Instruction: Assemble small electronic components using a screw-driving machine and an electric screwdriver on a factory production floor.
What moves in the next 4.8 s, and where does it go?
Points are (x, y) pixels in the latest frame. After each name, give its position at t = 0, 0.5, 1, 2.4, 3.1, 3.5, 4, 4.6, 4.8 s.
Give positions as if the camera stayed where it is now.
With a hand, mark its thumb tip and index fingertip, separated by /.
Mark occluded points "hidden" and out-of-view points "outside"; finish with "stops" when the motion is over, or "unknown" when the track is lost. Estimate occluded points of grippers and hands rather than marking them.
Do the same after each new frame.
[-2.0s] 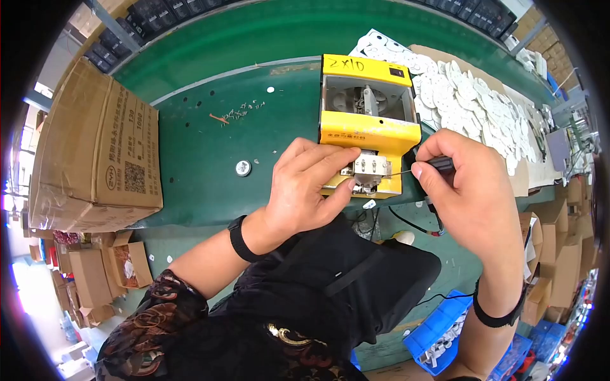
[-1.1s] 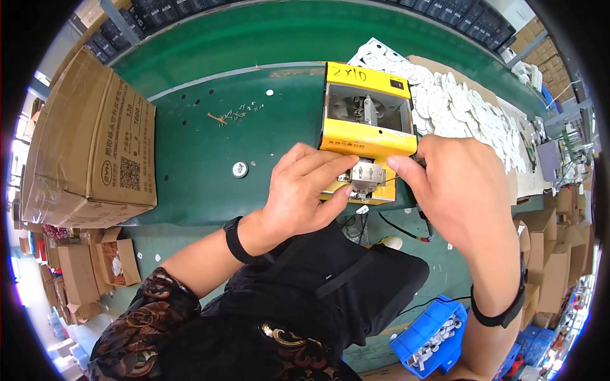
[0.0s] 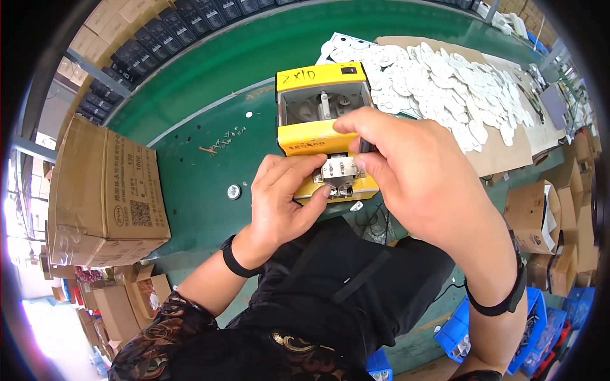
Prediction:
small black-handled screwdriver: (363, 150) (377, 149) (334, 161) (324, 151) (315, 161) (331, 148) (330, 165) (441, 199) (419, 211)
left hand: (322, 187)/(322, 159) (331, 193)/(326, 159) (336, 194)/(316, 155) (334, 195)/(318, 160) (337, 196)/(321, 159) (336, 196)/(320, 159) (337, 197)/(322, 160) (325, 186)/(323, 152) (324, 180)/(327, 156)
right hand: (374, 156)/(357, 131) (377, 152)/(376, 137) (338, 168)/(331, 153) (303, 154)/(304, 113) (320, 154)/(300, 106) (327, 152)/(314, 111) (306, 174)/(329, 164) (485, 173)/(469, 176) (449, 195)/(435, 196)

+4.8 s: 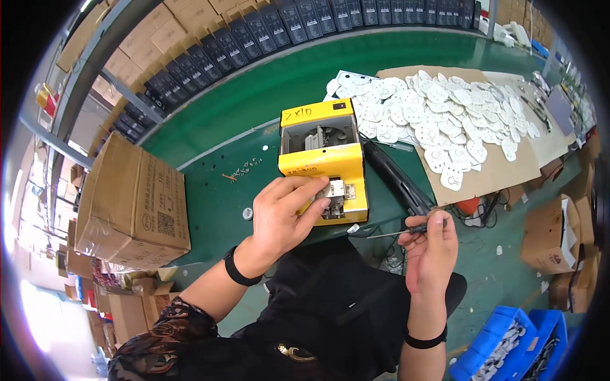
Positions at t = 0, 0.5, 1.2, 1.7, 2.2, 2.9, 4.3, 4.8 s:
small black-handled screwdriver: (412, 230) (385, 250) (379, 248) (390, 256) (381, 266) (391, 294) (407, 290) (401, 265)
left hand: (323, 201)/(324, 180) (324, 196)/(323, 179) (325, 196)/(317, 174) (318, 190)/(308, 170) (312, 164)/(301, 137) (294, 150)/(299, 93) (296, 159)/(294, 101) (313, 174)/(320, 158)
right hand: (440, 212)/(429, 214) (407, 234)/(399, 235) (399, 229)/(391, 231) (412, 239)/(402, 239) (393, 257)/(391, 253) (397, 291)/(397, 286) (416, 284)/(413, 279) (410, 257)/(405, 257)

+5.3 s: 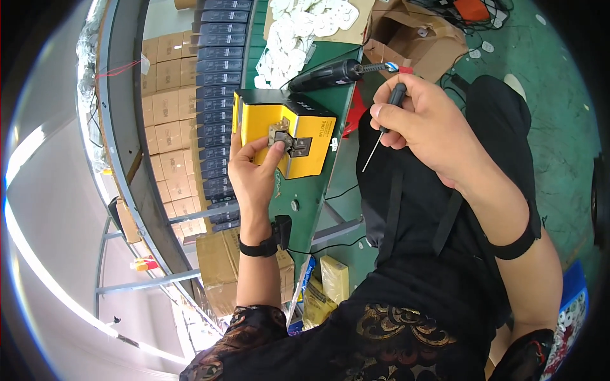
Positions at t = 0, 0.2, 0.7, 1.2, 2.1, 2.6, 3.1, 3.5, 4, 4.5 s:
small black-handled screwdriver: (385, 126) (381, 125) (370, 124) (363, 126) (303, 94) (300, 81) (295, 84) (263, 96) (252, 93) (282, 84)
left hand: (278, 146)/(270, 139) (280, 146)/(269, 139) (284, 145)/(270, 140) (286, 151)/(272, 144) (295, 151)/(277, 145) stops
right hand: (379, 108)/(381, 113) (375, 109)/(377, 112) (361, 108)/(366, 111) (353, 114)/(358, 115) (287, 72)/(304, 80) (282, 63)/(304, 74) (276, 63)/(300, 73) (242, 87)/(272, 85) (235, 93)/(259, 82) (263, 73)/(294, 71)

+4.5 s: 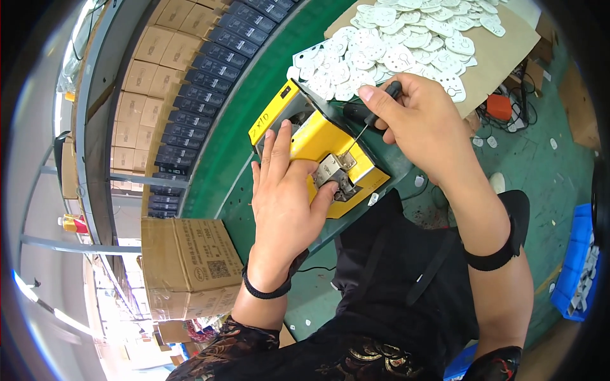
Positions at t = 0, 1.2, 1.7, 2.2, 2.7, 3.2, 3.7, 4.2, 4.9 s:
small black-handled screwdriver: (372, 117) (401, 125) (402, 124) (393, 126) (391, 125) (390, 124) (390, 134) (389, 133) (381, 139)
right hand: (364, 93)/(386, 111) (396, 100)/(406, 110) (398, 101)/(406, 115) (390, 103)/(400, 116) (385, 101)/(401, 119) (387, 101)/(397, 113) (392, 123)/(395, 127) (397, 135)/(396, 131) (386, 140)/(395, 139)

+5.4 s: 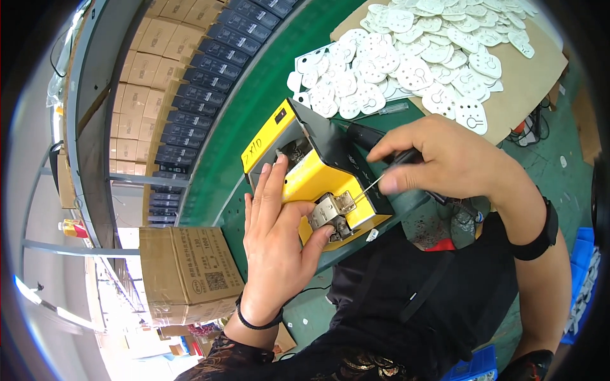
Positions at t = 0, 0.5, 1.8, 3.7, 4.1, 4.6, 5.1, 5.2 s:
small black-handled screwdriver: (386, 172) (385, 172) (386, 165) (395, 164) (394, 163) (429, 124) (339, 274) (339, 276)
left hand: (323, 230)/(309, 213) (324, 230)/(310, 213) (324, 227)/(310, 210) (328, 233)/(313, 216) (331, 231)/(314, 213) (297, 244)/(266, 207) (333, 290)/(343, 267) (329, 287)/(340, 271)
right hand: (389, 182)/(388, 168) (388, 177)/(392, 167) (390, 172)/(395, 161) (398, 169)/(403, 159) (397, 168)/(398, 158) (433, 132)/(434, 128) (350, 290)/(358, 278) (351, 291)/(358, 279)

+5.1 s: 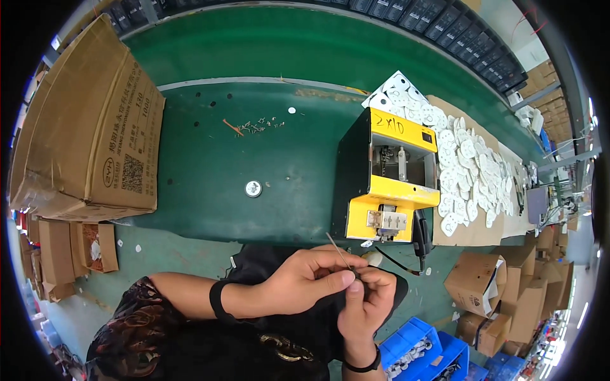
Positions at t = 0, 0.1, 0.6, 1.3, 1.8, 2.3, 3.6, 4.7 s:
small black-handled screwdriver: (349, 266) (347, 267) (284, 241) (290, 246) (276, 228) (278, 218) (352, 99) (375, 116)
yellow screw feeder machine: (389, 179) (389, 179) (389, 179) (389, 179) (389, 179) (389, 179) (385, 181) (393, 202)
left hand: (349, 279)/(362, 263) (346, 276)/(358, 265) (289, 246)/(287, 229) (289, 250)/(289, 236) (282, 234)/(282, 222) (281, 225)/(281, 217) (378, 103)/(371, 107) (399, 134)/(390, 115)
right hand: (351, 282)/(365, 276) (346, 282)/(360, 276) (385, 254)/(412, 240) (383, 260)/(402, 246) (372, 249)/(411, 224) (375, 246)/(410, 226) (335, 231)/(413, 228) (334, 239)/(406, 236)

